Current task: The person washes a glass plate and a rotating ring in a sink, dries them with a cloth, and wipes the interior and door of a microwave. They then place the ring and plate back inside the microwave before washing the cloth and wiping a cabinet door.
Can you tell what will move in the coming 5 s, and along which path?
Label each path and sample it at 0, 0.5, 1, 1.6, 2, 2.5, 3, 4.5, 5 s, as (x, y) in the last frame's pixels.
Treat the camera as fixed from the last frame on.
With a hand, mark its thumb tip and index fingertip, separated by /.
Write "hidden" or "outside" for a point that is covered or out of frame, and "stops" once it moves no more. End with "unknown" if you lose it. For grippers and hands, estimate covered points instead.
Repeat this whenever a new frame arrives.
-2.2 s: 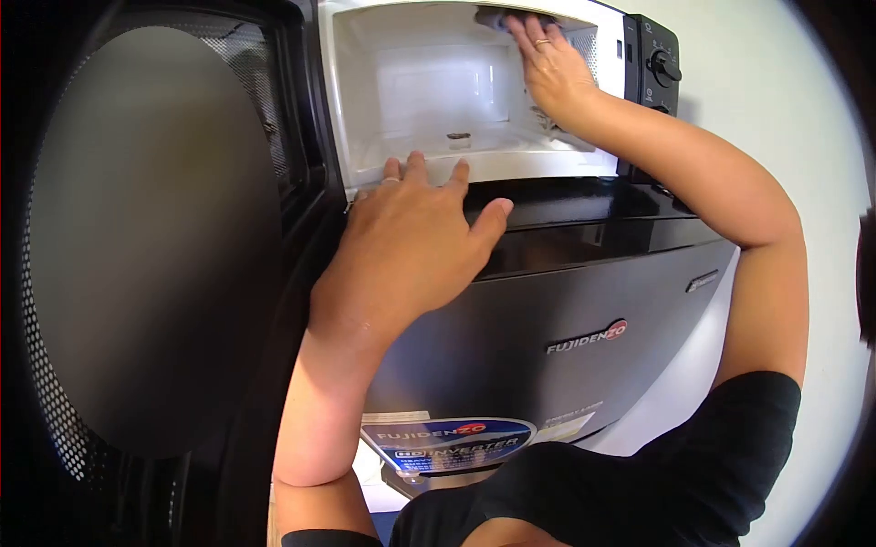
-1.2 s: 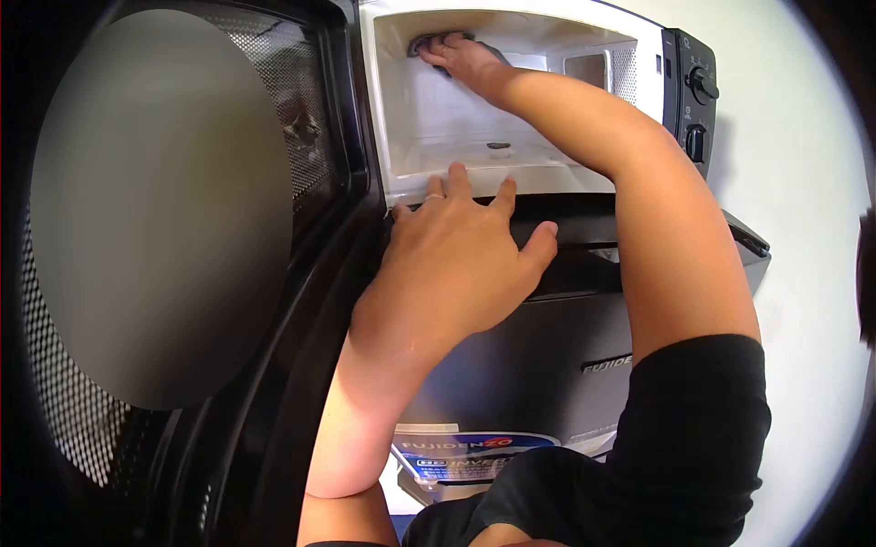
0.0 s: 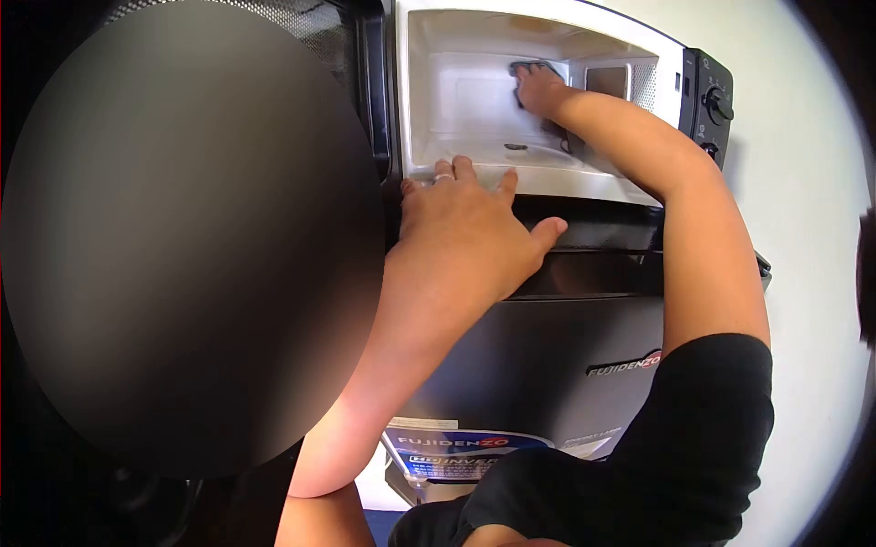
gray cleaning cloth: (539, 75) (520, 125) (447, 112) (456, 132) (568, 146) (553, 147) (467, 146) (639, 78) (494, 175)
left hand: (549, 221)/(498, 170) (547, 226)/(494, 173) (552, 230)/(495, 174) (555, 230)/(498, 172) (555, 231)/(502, 172) (552, 231)/(502, 178) (544, 213)/(487, 216) (543, 223)/(484, 221) (544, 216)/(487, 224)
right hand: (529, 93)/(519, 77) (517, 96)/(503, 69) (465, 126)/(443, 99) (473, 139)/(446, 136) (557, 143)/(555, 141) (532, 137)/(536, 137) (485, 156)/(483, 162) (628, 126)/(636, 111) (447, 154)/(457, 154)

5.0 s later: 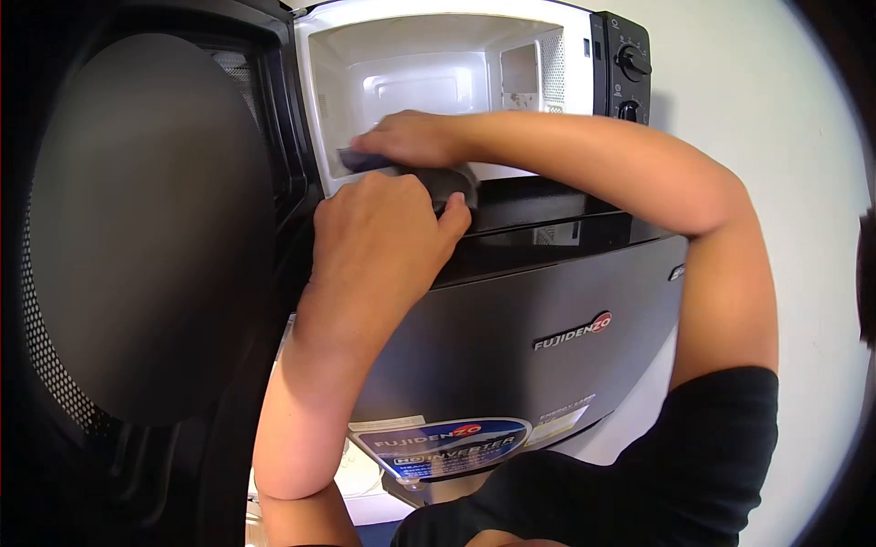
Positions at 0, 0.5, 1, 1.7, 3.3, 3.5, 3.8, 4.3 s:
gray cleaning cloth: (411, 172) (559, 186) (425, 219) (389, 271) (287, 284) hidden hidden hidden
black microwave door: (157, 212) (157, 212) (157, 212) (137, 196) (145, 150) stops
left hand: (453, 202)/(402, 220) (433, 197)/(393, 217) outside unknown
right hand: (361, 161)/(374, 159) (487, 155)/(502, 149) (441, 219)/(430, 212) (407, 258)/(389, 250) (309, 253)/(321, 237) unknown

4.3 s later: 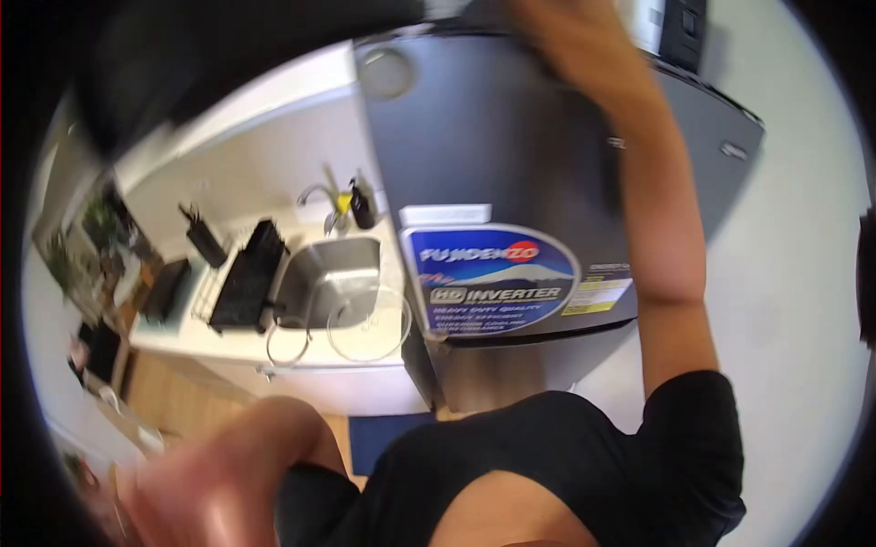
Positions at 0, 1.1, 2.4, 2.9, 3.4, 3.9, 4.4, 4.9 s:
gray cleaning cloth: hidden (317, 321) (353, 325) stops
round glass turntable plate: (368, 324) (367, 321) (435, 373) (711, 379) (722, 313) (729, 227) outside outside
turntable roller ring: (287, 342) (287, 342) (301, 336) (728, 32) outside (596, 4) outside outside
left hand: (244, 535)/(136, 525) (340, 336)/(336, 310) (290, 327)/(292, 313) (749, 102)/(765, 85) outside (553, 10)/(548, 3) outside outside/(541, 5)
right hand: (536, 3)/(539, 5) (406, 329)/(408, 333) (543, 372)/(540, 362) (752, 427)/(751, 405) (769, 337)/(760, 322) (785, 243)/(776, 224) outside outside

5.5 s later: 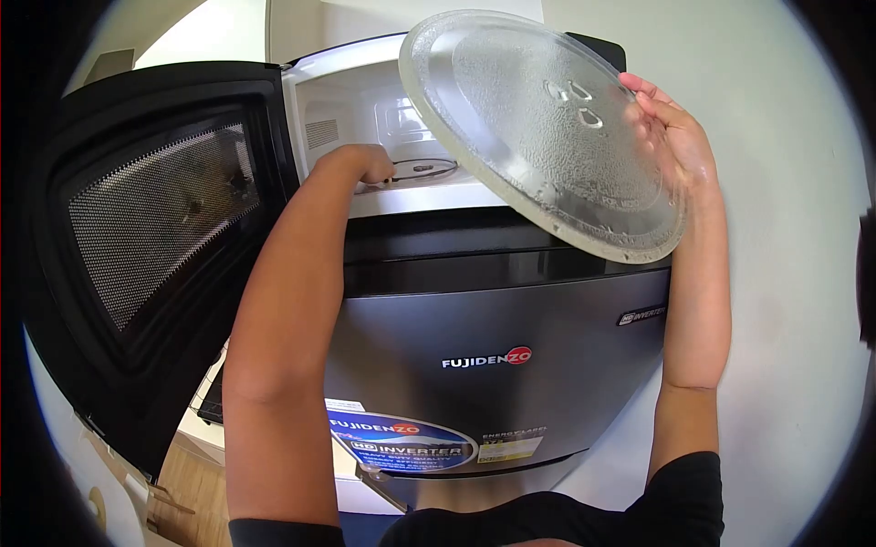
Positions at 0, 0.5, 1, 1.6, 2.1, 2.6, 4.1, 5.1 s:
round glass turntable plate: (545, 134) (505, 158) (411, 123) (431, 151) (421, 167) (423, 172) (412, 175) (413, 170)
turntable roller ring: (413, 170) (398, 184) stops
left hand: (390, 167)/(377, 171) (370, 132)/(367, 140) (330, 137)/(337, 132) (366, 133)/(362, 131) (366, 160)/(362, 160) (363, 170)/(363, 166) (343, 157)/(345, 168) (363, 161)/(349, 155)
right hand: (642, 95)/(620, 80) (600, 102)/(577, 93) (496, 85)/(487, 84) (442, 134)/(452, 131) (447, 151)/(449, 145) (456, 158)/(464, 147) (450, 174)/(441, 162) (437, 170)/(430, 163)

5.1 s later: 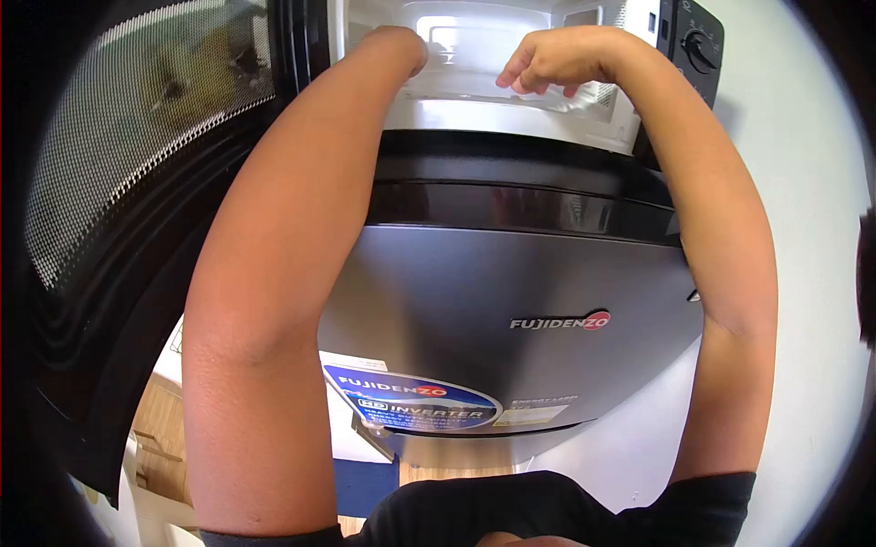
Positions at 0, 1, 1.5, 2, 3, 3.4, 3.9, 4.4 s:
round glass turntable plate: (482, 85) (528, 85) (516, 55) (511, 80) (518, 99) (491, 93) (507, 92) (507, 92)
turntable roller ring: (471, 90) (471, 90) (452, 85) (483, 92) stops
black microwave door: (137, 109) (137, 109) (137, 109) (137, 109) (137, 109) (137, 109) (137, 109) (164, 96)
left hand: (409, 72)/(391, 64) (503, 100)/(498, 80) (495, 63)/(511, 54) (488, 71)/(505, 62) (501, 96)/(501, 85) (451, 81)/(439, 72) unknown
right hand: (516, 88)/(501, 82) (554, 59)/(541, 67) (457, 83)/(466, 74) (510, 92)/(517, 104) (552, 99)/(541, 88) (547, 95)/(535, 92) (572, 28)/(542, 25) (756, 8)/outside

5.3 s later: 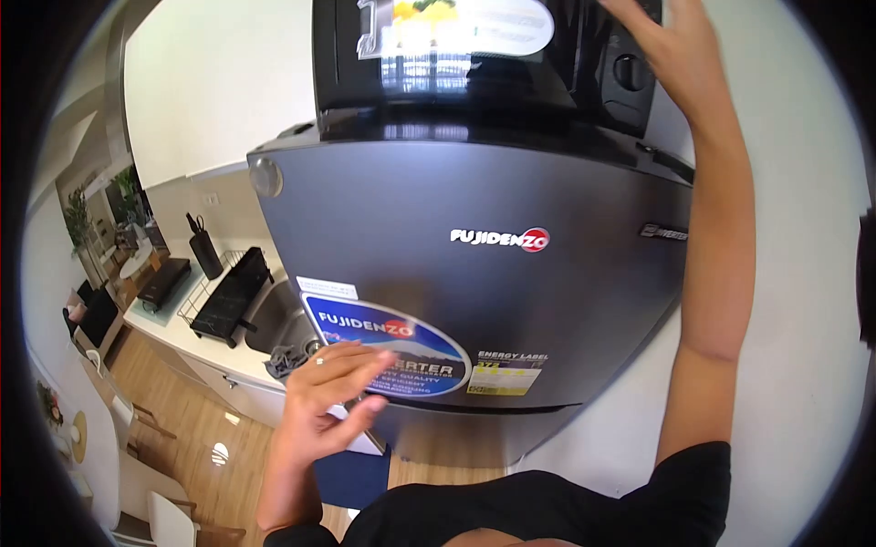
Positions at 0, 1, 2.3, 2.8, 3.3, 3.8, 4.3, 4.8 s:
gray cleaning cloth: (286, 362) (276, 358) (309, 309) (308, 322) (302, 307) (302, 299) (301, 323) (303, 328)
left hand: (381, 399)/(387, 357) (238, 374)/(240, 356) (314, 296)/(313, 305) (314, 310)/(314, 313) (314, 290)/(310, 297) (308, 284)/(309, 290) (304, 313)/(312, 320) (311, 317)/(319, 324)
right hand: outside (285, 378)/(286, 359) (313, 263)/(313, 268) (300, 278)/(300, 286) (337, 311)/(346, 298) (328, 309)/(338, 305) (306, 308)/(307, 315) (307, 309)/(311, 319)

